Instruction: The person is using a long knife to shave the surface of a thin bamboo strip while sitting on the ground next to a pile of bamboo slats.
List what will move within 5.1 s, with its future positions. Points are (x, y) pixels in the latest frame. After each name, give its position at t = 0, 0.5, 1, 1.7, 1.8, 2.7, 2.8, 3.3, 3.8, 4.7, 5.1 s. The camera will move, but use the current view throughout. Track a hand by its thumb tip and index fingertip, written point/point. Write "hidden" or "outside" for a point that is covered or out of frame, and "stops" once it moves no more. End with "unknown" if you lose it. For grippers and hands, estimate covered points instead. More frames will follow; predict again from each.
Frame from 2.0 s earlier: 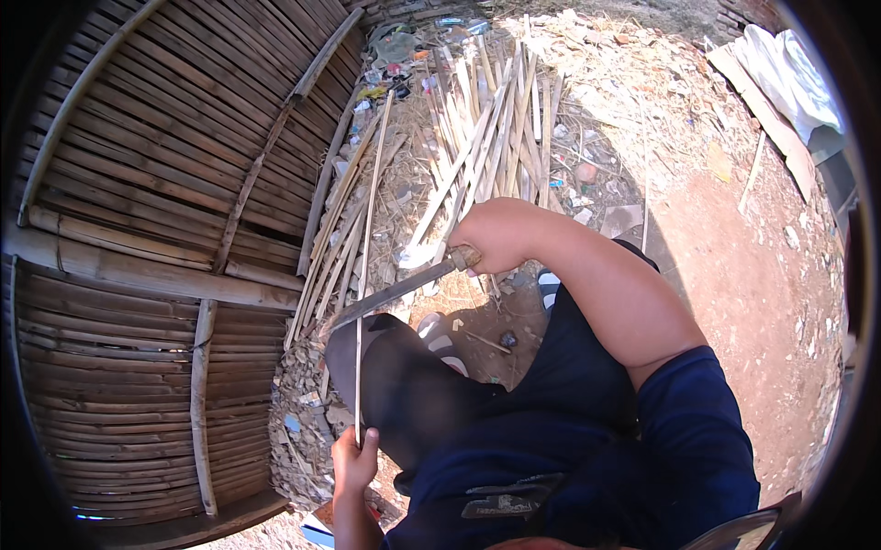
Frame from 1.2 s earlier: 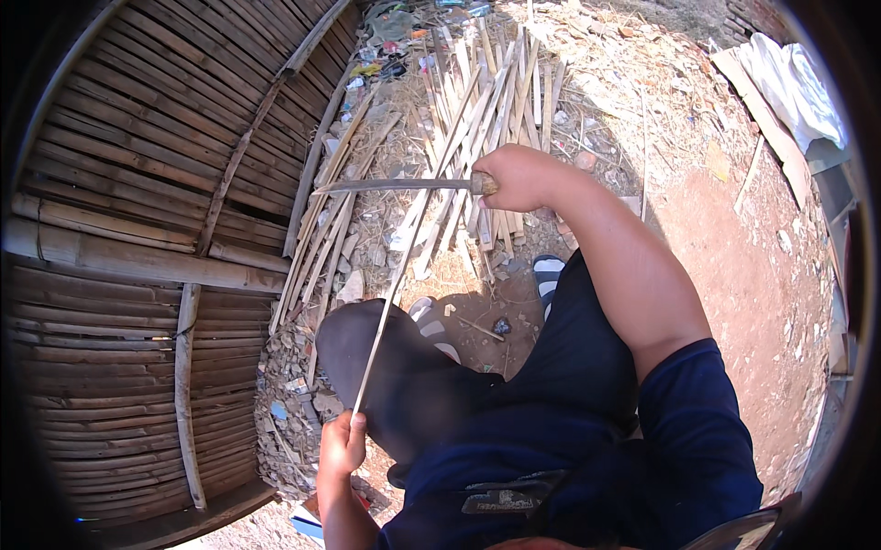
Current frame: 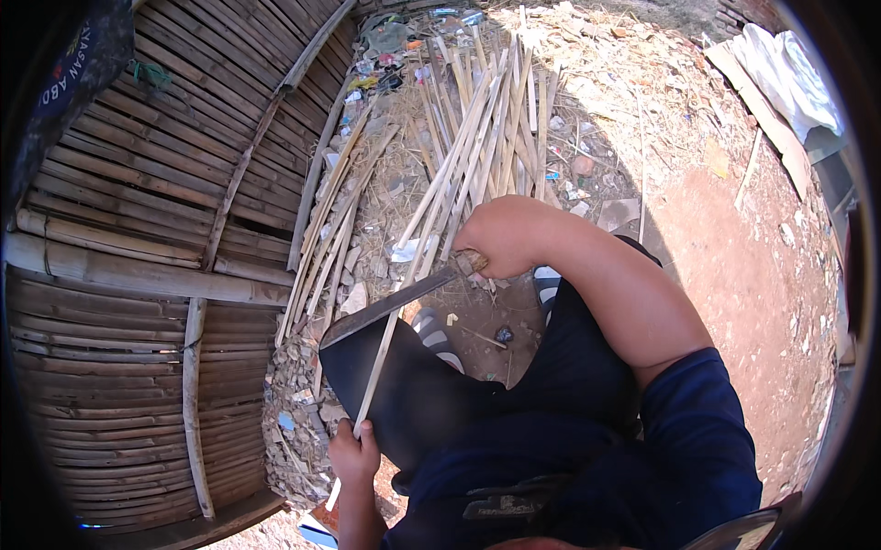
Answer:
long knife with wooden handle: (403, 297) (397, 308) (398, 298) (407, 246) (413, 169) (408, 316) (404, 277) (397, 304) (399, 312) (424, 144) (413, 239)
right hand: (481, 277)/(474, 252) (471, 279)/(466, 255) (476, 280)/(469, 257) (490, 254)/(481, 229) (492, 218)/(490, 197) (482, 288)/(470, 263) (491, 259)/(482, 235) (477, 280)/(468, 256) (476, 283)/(466, 259) (501, 185)/(501, 162) (502, 241)/(498, 217)

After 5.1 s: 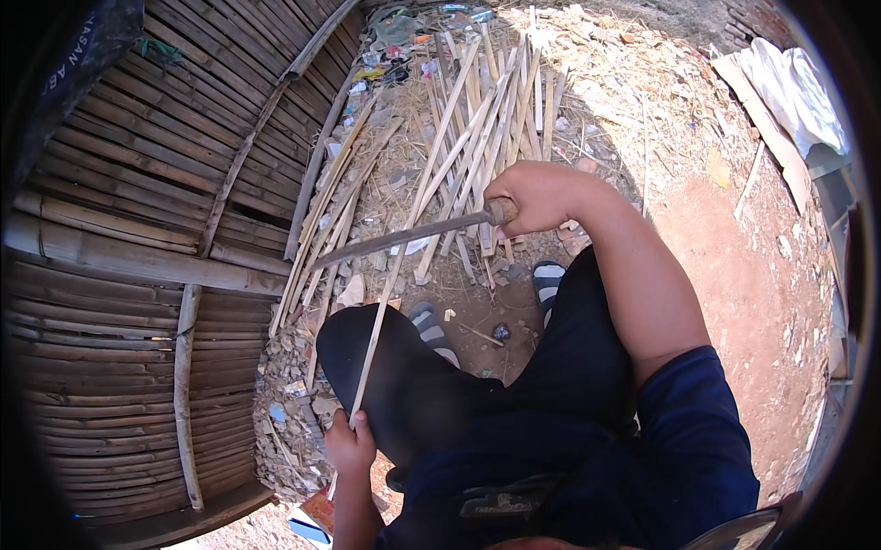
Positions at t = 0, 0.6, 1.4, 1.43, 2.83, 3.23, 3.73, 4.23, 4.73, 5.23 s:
long knife with wooden handle: (417, 232) (424, 197) (424, 167) (417, 189) (402, 288) (398, 263) (417, 205) (416, 221) (415, 190) (443, 135)
right hand: (506, 237)/(502, 213) (517, 222)/(504, 193) (510, 202)/(511, 181) (505, 218)/(505, 197) (491, 253)/(481, 231) (487, 259)/(471, 231) (503, 223)/(496, 195) (501, 237)/(493, 210) (500, 218)/(496, 192) (502, 192)/(501, 163)

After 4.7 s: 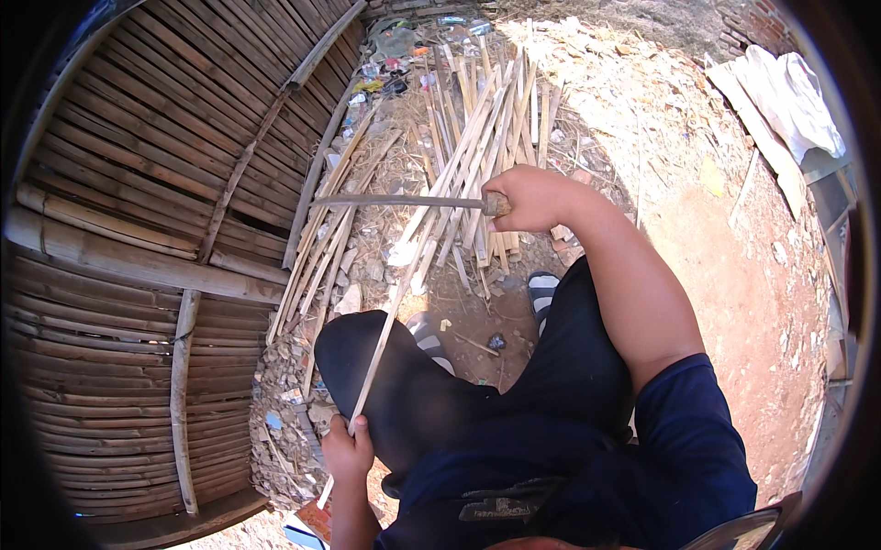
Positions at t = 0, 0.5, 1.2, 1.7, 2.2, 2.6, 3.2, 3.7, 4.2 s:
long knife with wooden handle: (413, 201) (440, 148) (426, 170) (454, 147) (435, 154) (405, 294) (403, 300) (401, 261) (410, 219)
right hand: (495, 229)/(492, 203) (498, 204)/(496, 175) (499, 217)/(497, 191) (512, 196)/(509, 164) (502, 207)/(506, 187) (490, 273)/(483, 246) (488, 278)/(479, 252) (487, 269)/(481, 244) (492, 249)/(489, 223)

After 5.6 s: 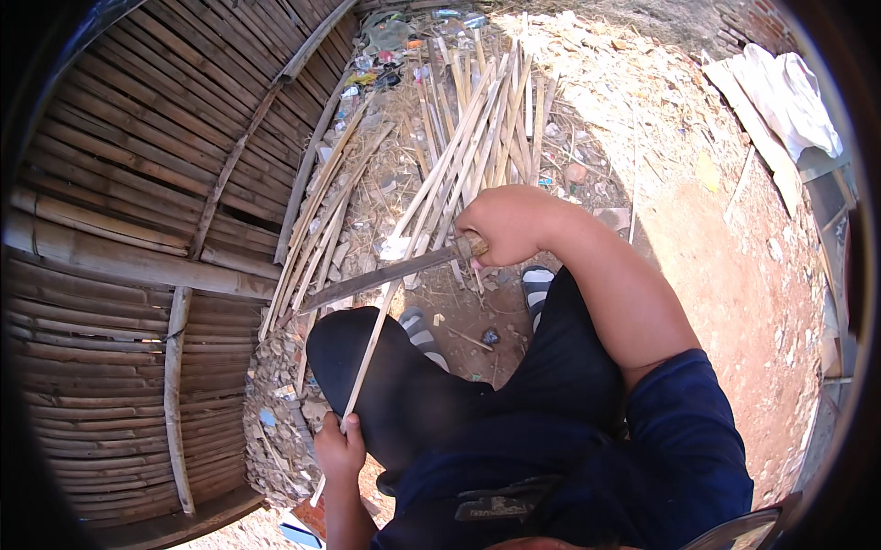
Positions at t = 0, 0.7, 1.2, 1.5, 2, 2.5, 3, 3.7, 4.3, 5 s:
long knife with wooden handle: (395, 271) (414, 195) (395, 273) (417, 155) (433, 137) (451, 126) (400, 216) (433, 130) (419, 162) (420, 143)
right hand: (482, 256)/(480, 230) (496, 223)/(496, 201) (487, 262)/(482, 237) (491, 209)/(496, 187) (498, 192)/(504, 173) (499, 193)/(500, 178) (482, 241)/(484, 217) (493, 190)/(498, 169) (502, 204)/(503, 182) (491, 203)/(490, 171)

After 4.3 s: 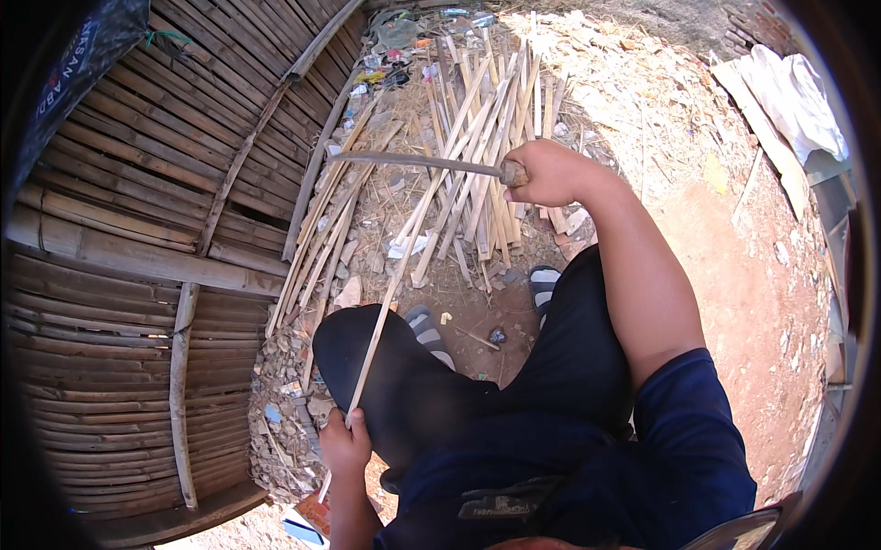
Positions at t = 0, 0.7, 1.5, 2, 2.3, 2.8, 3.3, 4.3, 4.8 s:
long knife with wooden handle: (429, 161) (430, 142) (402, 239) (422, 154) (402, 294) (400, 293) (411, 211) (418, 162) (396, 288)
right hand: (512, 204)/(513, 182) (501, 203)/(500, 171) (488, 259)/(481, 233) (500, 207)/(500, 184) (487, 269)/(477, 248) (488, 272)/(474, 251) (494, 236)/(488, 211) (496, 214)/(489, 188) (482, 271)/(467, 245)

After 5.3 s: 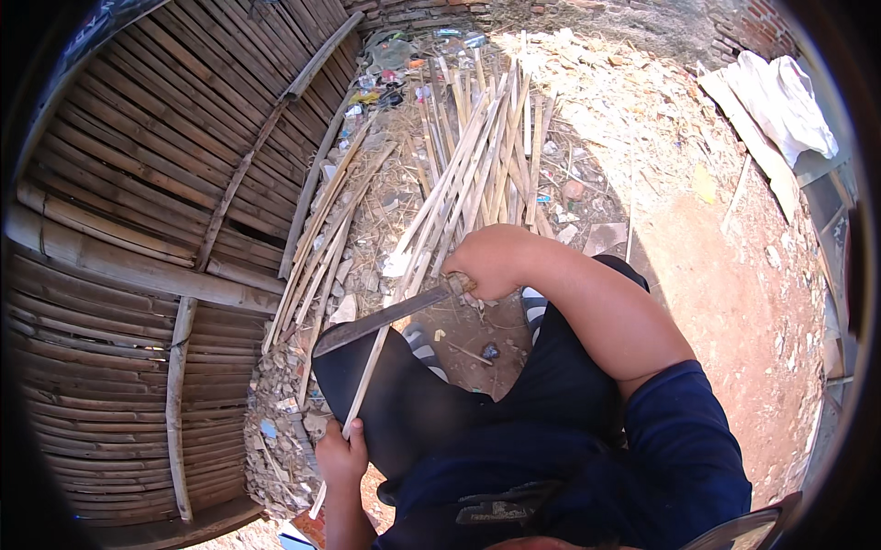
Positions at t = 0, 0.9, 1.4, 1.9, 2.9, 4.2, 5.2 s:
long knife with wooden handle: (394, 312) (438, 147) (394, 247) (402, 320) (398, 228) (389, 342) (407, 259)
thin bamboo strip: (401, 287) (400, 277) (390, 281) (395, 283) (402, 284) (395, 290) (383, 275)
right hand: (475, 286)/(464, 264) (501, 198)/(504, 178) (478, 260)/(474, 239) (476, 291)/(467, 270) (481, 255)/(470, 225) (468, 310)/(455, 288) (489, 262)/(486, 237)

